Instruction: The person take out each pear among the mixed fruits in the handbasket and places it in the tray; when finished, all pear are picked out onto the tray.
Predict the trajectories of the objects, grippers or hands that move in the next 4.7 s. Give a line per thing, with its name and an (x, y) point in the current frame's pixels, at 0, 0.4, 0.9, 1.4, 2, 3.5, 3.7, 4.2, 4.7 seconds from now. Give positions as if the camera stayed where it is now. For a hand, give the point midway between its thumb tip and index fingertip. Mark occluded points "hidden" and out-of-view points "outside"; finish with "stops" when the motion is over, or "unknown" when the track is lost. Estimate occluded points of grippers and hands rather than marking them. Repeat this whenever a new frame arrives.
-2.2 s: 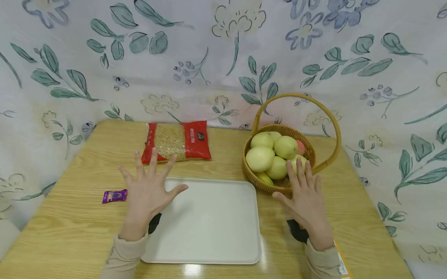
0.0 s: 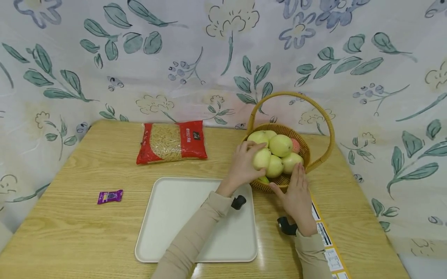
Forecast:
pale yellow-green pear: (260, 160) (248, 162) (235, 178) (237, 189) stops
left hand: (260, 157) (247, 159) (234, 178) (234, 189) (235, 191) (252, 134) (256, 134) (261, 132) (263, 141)

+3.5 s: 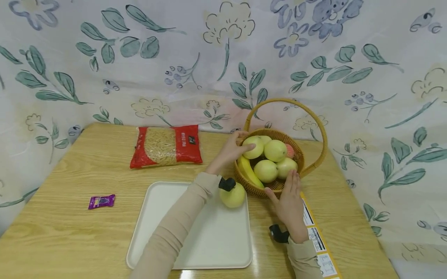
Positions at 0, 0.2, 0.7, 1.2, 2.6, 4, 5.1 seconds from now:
pale yellow-green pear: (253, 147) (253, 147) (254, 148) (255, 150) (238, 144) (210, 166) (207, 191)
left hand: (247, 139) (251, 138) (256, 136) (258, 145) (238, 139) (207, 160) (206, 188)

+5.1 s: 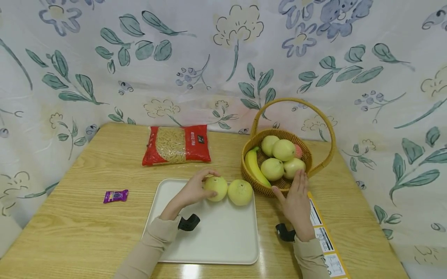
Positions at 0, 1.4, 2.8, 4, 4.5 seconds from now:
pale yellow-green pear: (284, 150) (284, 150) (285, 149) (276, 142) (256, 140)
left hand: (214, 185) (267, 143) (287, 145) (278, 139) (256, 137)

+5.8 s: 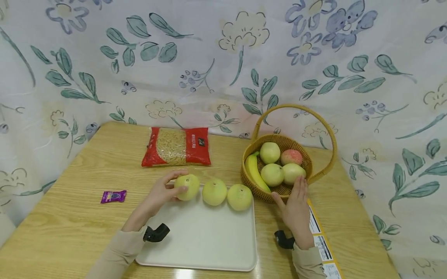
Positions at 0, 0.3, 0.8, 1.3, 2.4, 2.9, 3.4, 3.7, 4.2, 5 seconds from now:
pale yellow-green pear: (272, 174) (272, 174) (272, 174) (272, 174) (272, 174) (272, 174) (272, 174) (272, 174) (272, 174) (271, 165)
left hand: (183, 180) (185, 184) (186, 184) (186, 163) (261, 140) (279, 148) (283, 158) (283, 164) (279, 171) (277, 163)

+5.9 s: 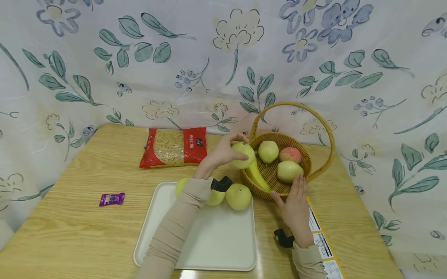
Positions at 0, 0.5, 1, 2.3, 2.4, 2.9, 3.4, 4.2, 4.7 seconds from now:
pale yellow-green pear: (242, 155) (215, 152) (170, 166) (163, 186) stops
left hand: (244, 150) (214, 147) (169, 159) (162, 180) (162, 181) (174, 167) (224, 151) (264, 138) (276, 143)

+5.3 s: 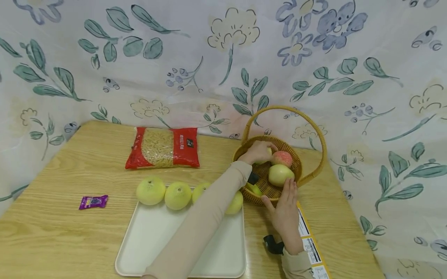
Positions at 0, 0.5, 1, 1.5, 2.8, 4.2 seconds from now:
pale yellow-green pear: (263, 154) (262, 157) (263, 165) (265, 154) (236, 204) (228, 229)
left hand: (271, 154) (264, 158) (264, 166) (267, 152) (238, 198) (231, 211)

